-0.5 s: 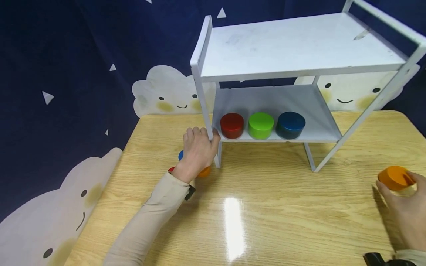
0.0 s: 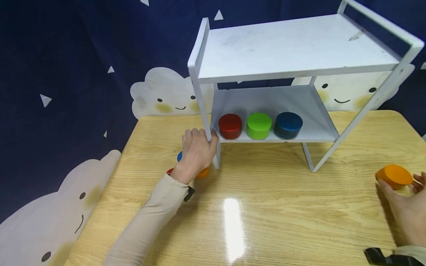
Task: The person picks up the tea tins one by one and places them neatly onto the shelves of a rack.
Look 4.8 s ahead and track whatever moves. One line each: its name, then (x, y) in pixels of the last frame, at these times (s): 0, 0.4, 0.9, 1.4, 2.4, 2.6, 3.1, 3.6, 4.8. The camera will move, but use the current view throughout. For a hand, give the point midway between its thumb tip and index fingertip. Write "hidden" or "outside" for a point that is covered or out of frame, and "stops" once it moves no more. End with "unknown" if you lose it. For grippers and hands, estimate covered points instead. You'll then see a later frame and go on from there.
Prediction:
orange round tea tin: (394, 177) (395, 177) (394, 176) (395, 177) (389, 175) (386, 175) (379, 174) (367, 175) (351, 168)
right hand: (408, 179) (403, 181) (402, 180) (403, 178) (397, 177) (393, 176) (385, 175) (371, 173) (353, 168)

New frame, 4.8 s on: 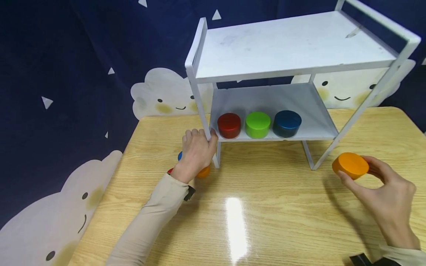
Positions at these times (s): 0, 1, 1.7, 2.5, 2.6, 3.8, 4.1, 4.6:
orange round tea tin: (350, 166) (331, 146) (323, 136) (316, 124) stops
right hand: (353, 165) (334, 145) (324, 134) (318, 126) (319, 125) (320, 140) (320, 146) (311, 149)

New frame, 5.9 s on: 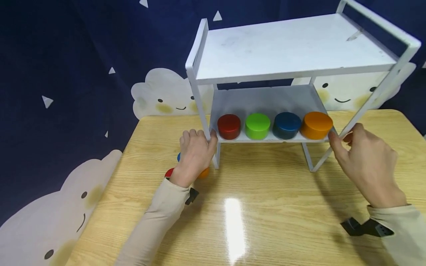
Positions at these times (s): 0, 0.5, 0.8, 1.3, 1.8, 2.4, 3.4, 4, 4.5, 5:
red round tea tin: (171, 174) (171, 174) (173, 175) (176, 177) (174, 176) (183, 166) (245, 146) (287, 123) (348, 95) (372, 48)
left hand: (210, 141) (201, 161) (188, 170) (180, 175) (178, 175) (189, 163) (251, 141) (295, 116) (353, 88) (375, 49)
right hand: (343, 137) (344, 138) (342, 136) (341, 136) (340, 137) (339, 136) (338, 137) (338, 137) (337, 130) (337, 138)

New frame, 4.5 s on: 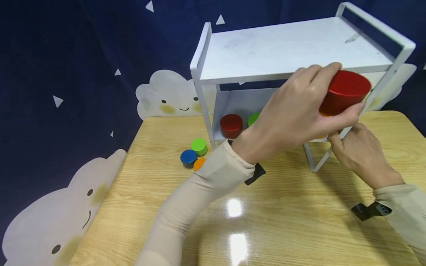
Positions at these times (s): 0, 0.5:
red round tea tin: (343, 93) (368, 50)
left hand: (350, 88) (373, 50)

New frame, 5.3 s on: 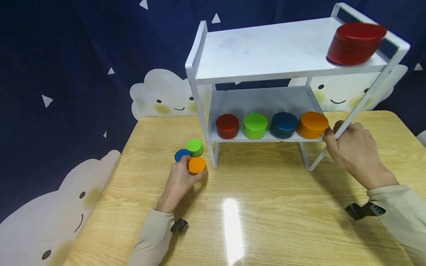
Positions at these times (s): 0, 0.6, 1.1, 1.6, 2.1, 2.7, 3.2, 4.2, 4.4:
orange round tea tin: (197, 166) (198, 167) (202, 164) (211, 164) (226, 152) (252, 139) (272, 129) (311, 57) (308, 50)
left hand: (200, 166) (201, 166) (206, 164) (216, 163) (230, 152) (255, 138) (273, 128) (317, 60) (311, 54)

